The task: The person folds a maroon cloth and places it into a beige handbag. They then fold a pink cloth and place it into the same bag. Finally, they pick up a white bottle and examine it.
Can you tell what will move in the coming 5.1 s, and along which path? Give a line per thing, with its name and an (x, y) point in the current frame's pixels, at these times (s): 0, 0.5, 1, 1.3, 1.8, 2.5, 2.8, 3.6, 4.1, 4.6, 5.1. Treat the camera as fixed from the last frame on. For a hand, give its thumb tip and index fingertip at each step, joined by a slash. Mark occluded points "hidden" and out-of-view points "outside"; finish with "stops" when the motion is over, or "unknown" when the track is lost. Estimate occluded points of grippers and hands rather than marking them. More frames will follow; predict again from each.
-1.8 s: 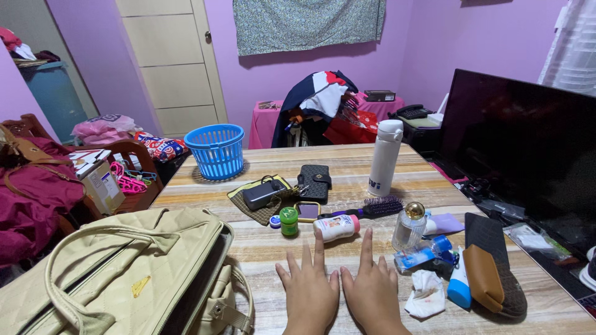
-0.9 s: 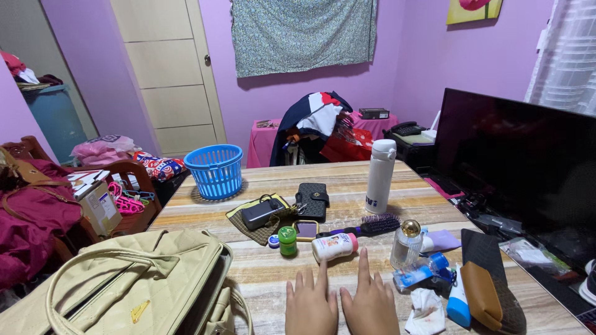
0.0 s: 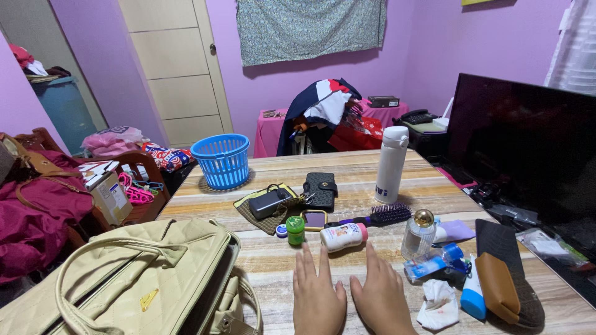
white baby powder bottle with pink cap: (344, 236) (344, 236) (344, 236) (341, 237) (339, 251) (330, 260) (324, 256) (343, 249) (349, 243) (328, 233) (349, 246)
crumpled white wipe: (438, 304) (438, 304) (438, 304) (438, 304) (438, 304) hidden hidden (359, 265) (362, 261) (337, 239) (352, 237)
left hand: (339, 284)/(320, 245) (339, 272)/(316, 225) (337, 262)/(323, 217) (335, 261)/(324, 219) (342, 271)/(324, 236) (337, 269)/(322, 255) (328, 264)/(320, 255) (334, 251)/(341, 243) (344, 257)/(345, 242) (320, 236)/(327, 227) (332, 242)/(346, 240)
right hand: (352, 279)/(372, 240) (349, 263)/(368, 219) (344, 251)/(359, 212) (343, 250)/(355, 218) (347, 269)/(353, 233) (407, 293)/(428, 266) (409, 304)/(416, 279) (368, 251)/(376, 250) (366, 240)/(373, 238) (332, 255)/(335, 231) (354, 238)/(356, 221)

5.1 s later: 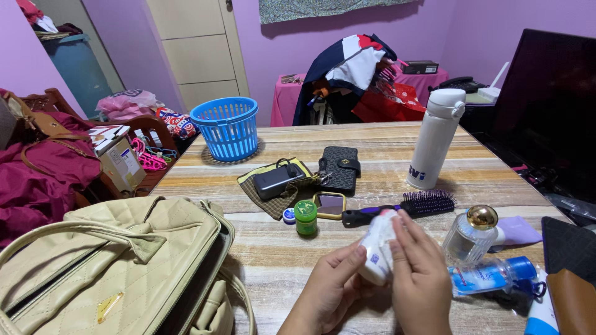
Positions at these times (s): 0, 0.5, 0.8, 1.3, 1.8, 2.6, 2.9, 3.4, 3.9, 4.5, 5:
white baby powder bottle with pink cap: (379, 247) (357, 226) (373, 235) (388, 266) (394, 275) (398, 261) (390, 265) (389, 270) (397, 265) (396, 262) (396, 247)
crumpled white wipe: (387, 240) (371, 248) (367, 231) (405, 234) (409, 243) (415, 223) (431, 250) (410, 236) (425, 228) (423, 226) (420, 256)
left hand: (360, 247)/(379, 244) (338, 235)/(360, 230) (357, 243)/(374, 234) (371, 262)/(386, 257) (367, 260)/(383, 274) (366, 254)/(392, 265) (386, 272)/(388, 258) (379, 279)/(384, 269) (375, 262)/(386, 264) (368, 255)/(370, 251) (374, 256)/(366, 247)
right hand: (392, 244)/(394, 220) (358, 257)/(375, 217) (365, 253)/(370, 215) (404, 243)/(403, 222) (421, 235)/(400, 247) (433, 233)/(408, 231) (417, 240)/(413, 239) (420, 241)/(404, 228) (432, 234)/(417, 224) (441, 235)/(403, 236) (389, 246)/(387, 240)

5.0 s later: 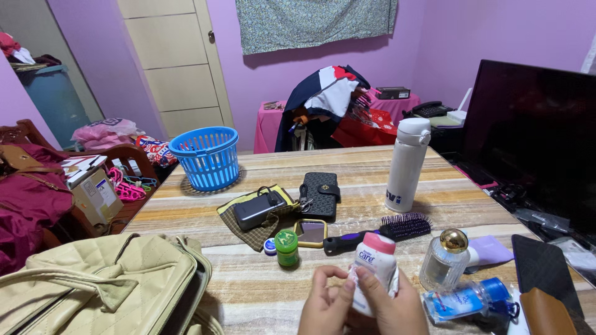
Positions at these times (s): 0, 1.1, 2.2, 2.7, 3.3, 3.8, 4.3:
white baby powder bottle with pink cap: (372, 273) (349, 260) (340, 267) (329, 273) (331, 264) (343, 271) (350, 274)
crumpled white wipe: (393, 282) (362, 269) (358, 276) (349, 285) (366, 276) (375, 267) (385, 269)
left hand: (352, 283)/(344, 273) (357, 295)/(335, 254) (345, 286)/(337, 261) (325, 272)/(329, 261) (331, 275)/(324, 258) (345, 285)/(340, 267) (352, 287)/(346, 267)
right hand: (365, 272)/(364, 266) (358, 275)/(374, 241) (349, 288)/(353, 251) (333, 297)/(344, 252) (352, 277)/(345, 270) (380, 266)/(357, 256) (385, 263)/(364, 263)

